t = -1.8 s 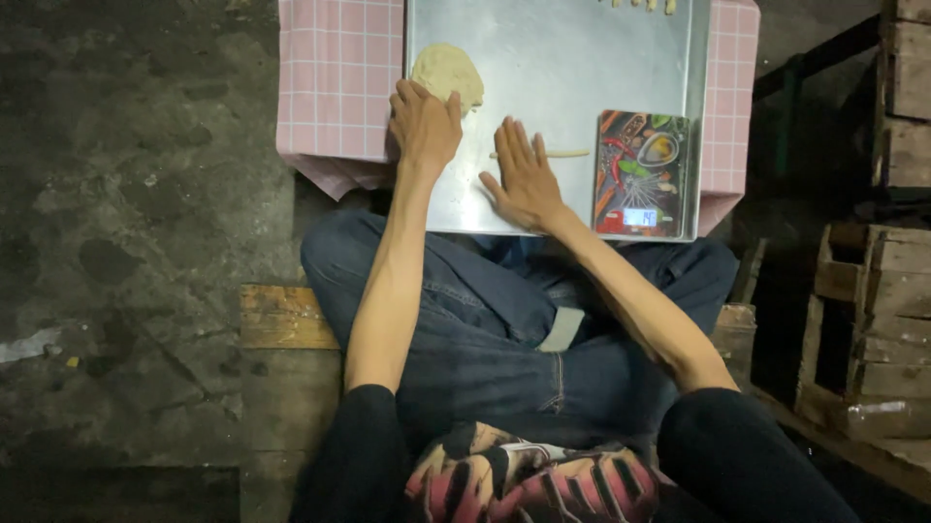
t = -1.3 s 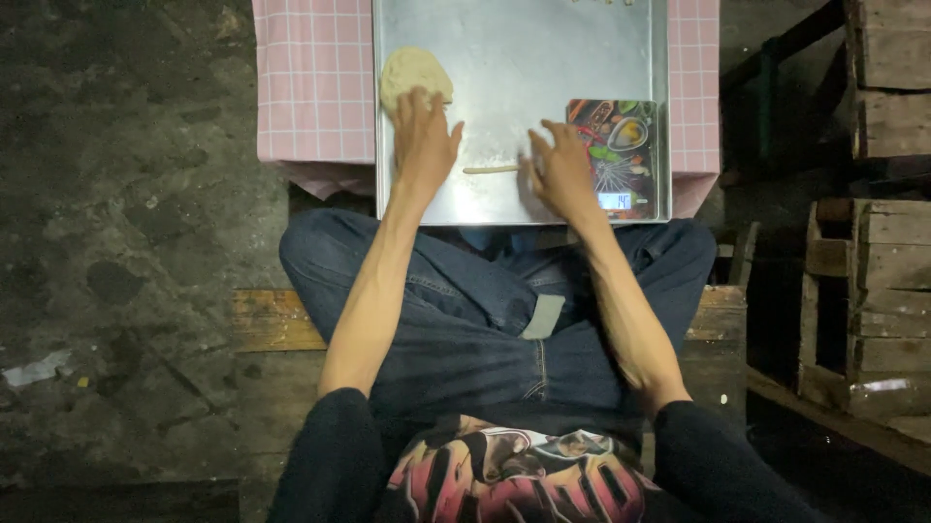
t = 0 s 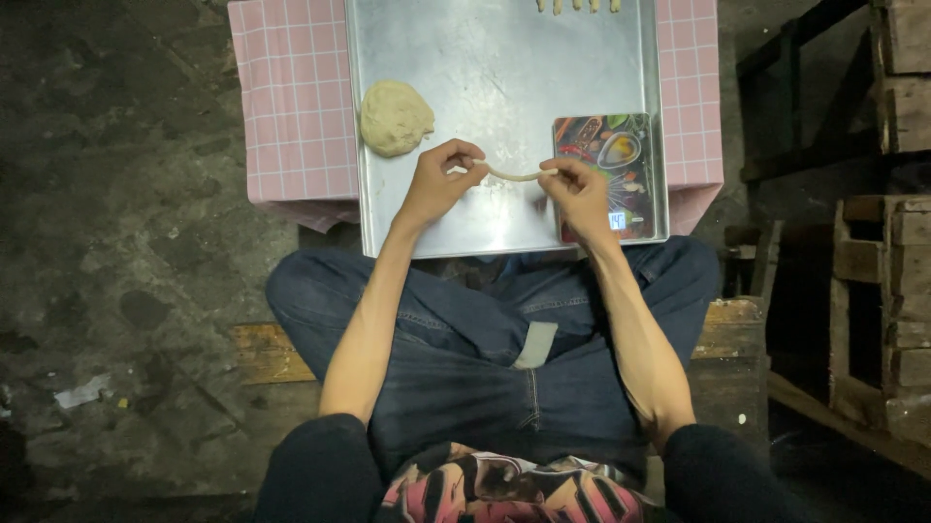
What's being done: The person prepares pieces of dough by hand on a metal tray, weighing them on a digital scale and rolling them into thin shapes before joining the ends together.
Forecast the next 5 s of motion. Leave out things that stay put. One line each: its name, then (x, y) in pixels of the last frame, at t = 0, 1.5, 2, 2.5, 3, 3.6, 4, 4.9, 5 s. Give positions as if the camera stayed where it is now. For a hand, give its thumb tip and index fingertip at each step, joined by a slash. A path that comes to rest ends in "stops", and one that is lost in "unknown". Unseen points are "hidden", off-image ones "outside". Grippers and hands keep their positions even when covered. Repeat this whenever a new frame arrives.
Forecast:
left hand: (486, 168)/(481, 156) (512, 177)/(507, 167) (512, 179)/(512, 166) (520, 201)/(508, 156) (496, 187)/(507, 174) (507, 170)/(512, 166) (496, 164)/(489, 156) (501, 160)/(507, 159) (495, 159)/(495, 148)
right hand: (540, 178)/(544, 165) (518, 166)/(508, 167) (515, 170)/(516, 164) (521, 167)/(519, 158) (527, 165)/(525, 157) (528, 165)/(526, 154) (522, 169)/(521, 157) (532, 163)/(528, 154) (532, 167)/(527, 157)

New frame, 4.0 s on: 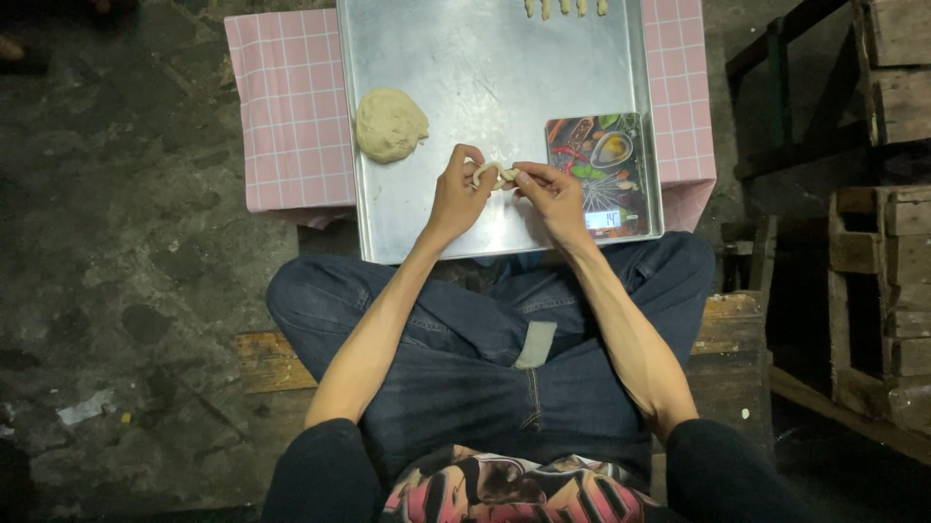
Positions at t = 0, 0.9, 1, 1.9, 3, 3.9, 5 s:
left hand: (491, 170)/(484, 162) (496, 166)/(502, 164) (490, 165)/(490, 154) (495, 167)/(494, 157) (494, 162)/(495, 155) (492, 163)/(495, 156) (485, 154)/(492, 169)

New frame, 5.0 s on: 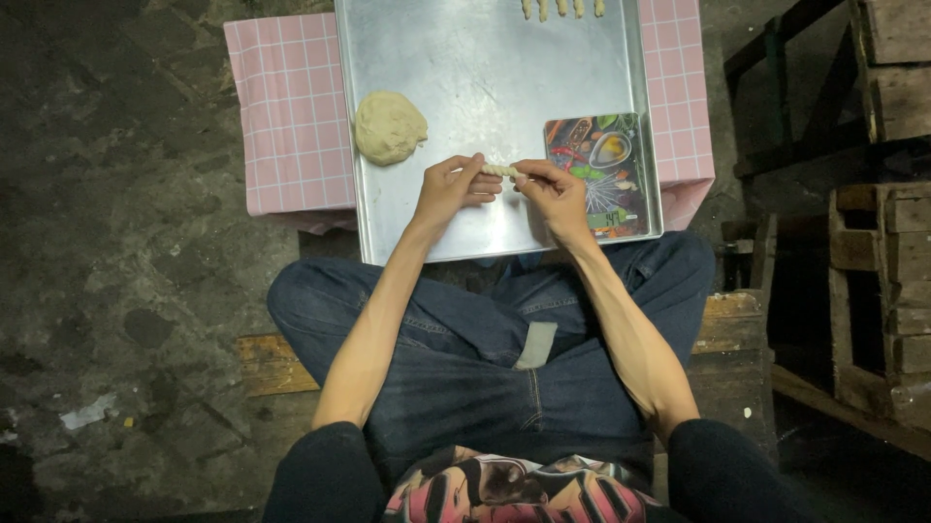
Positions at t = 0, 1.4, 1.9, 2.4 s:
thin strip of dough: (499, 170) (473, 183) (479, 161) (464, 156)
left hand: (484, 156)/(491, 171) (496, 182)/(495, 179) (472, 151)/(481, 142) (461, 138)/(461, 134)
right hand: (516, 179)/(519, 166) (531, 171)/(533, 163) (490, 156)/(491, 148) (427, 157)/(421, 134)

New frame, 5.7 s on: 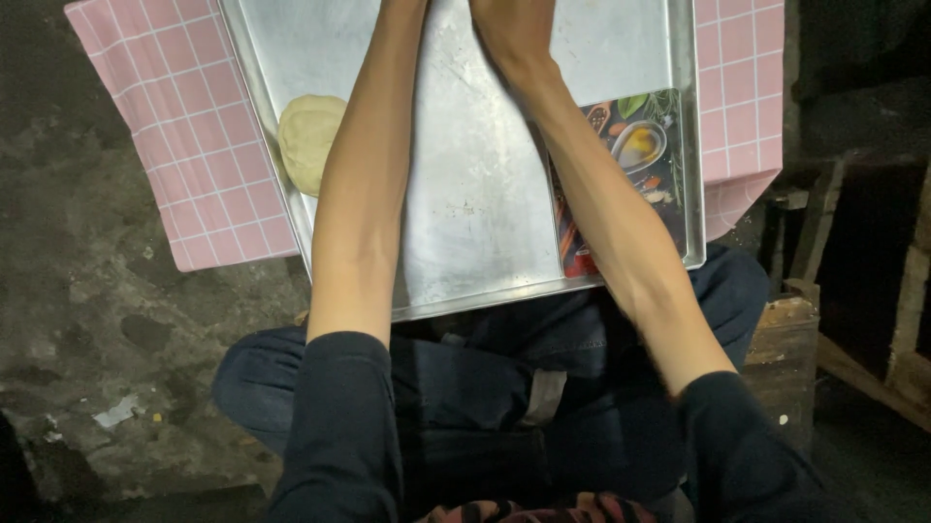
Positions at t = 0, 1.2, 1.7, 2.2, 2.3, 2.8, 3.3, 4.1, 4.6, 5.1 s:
small lump of dough: hidden hidden hidden hidden hidden hidden hidden hidden (344, 100) (400, 150)

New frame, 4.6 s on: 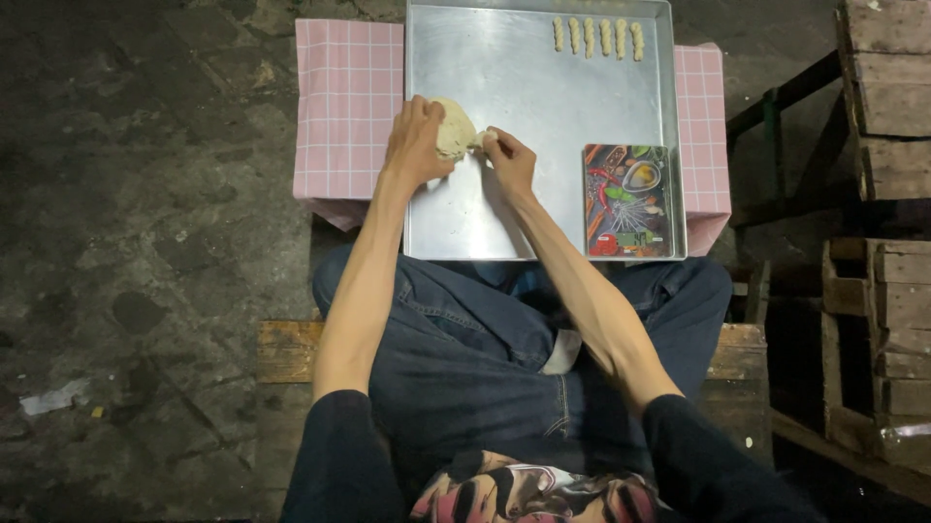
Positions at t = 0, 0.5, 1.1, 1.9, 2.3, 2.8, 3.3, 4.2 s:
small lump of dough: (486, 139) (535, 167) (637, 191) (643, 209) stops
left hand: (448, 163)/(441, 122) (467, 153)/(461, 112) (471, 142)/(441, 86) (455, 127)/(437, 93) (454, 127)/(435, 94) (450, 128)/(437, 99) stops
right hand: (486, 137)/(489, 129) (538, 170)/(540, 151) (635, 192)/(637, 179) (701, 195)/(694, 188) (687, 195)/(681, 188) (612, 202)/(608, 192) (545, 253)/(547, 238) (690, 268)/(672, 231)

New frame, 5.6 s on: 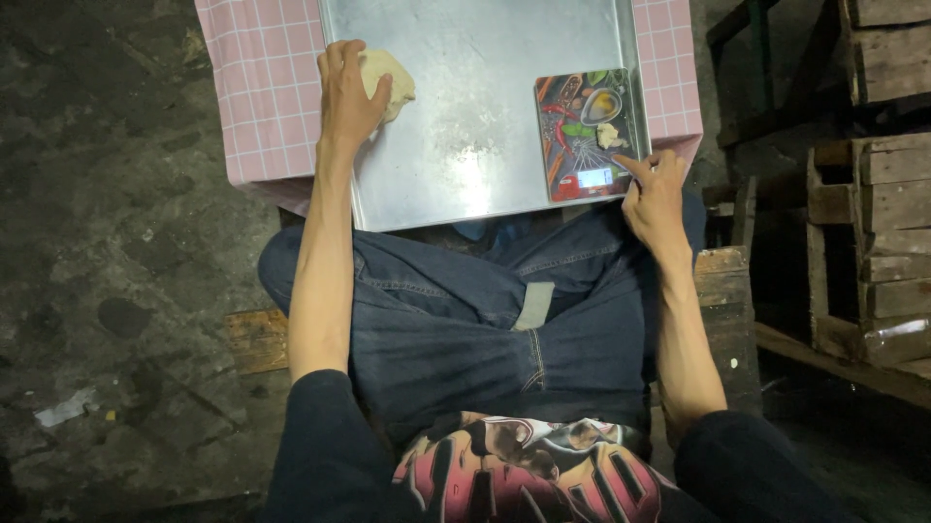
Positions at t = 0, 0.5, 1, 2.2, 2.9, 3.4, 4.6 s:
right hand: (643, 181)/(616, 154) (600, 201)/(565, 178) (653, 188)/(631, 160) (646, 181)/(634, 157) (603, 135)/(603, 123) (639, 138)/(629, 112) (411, 108)/(423, 106)

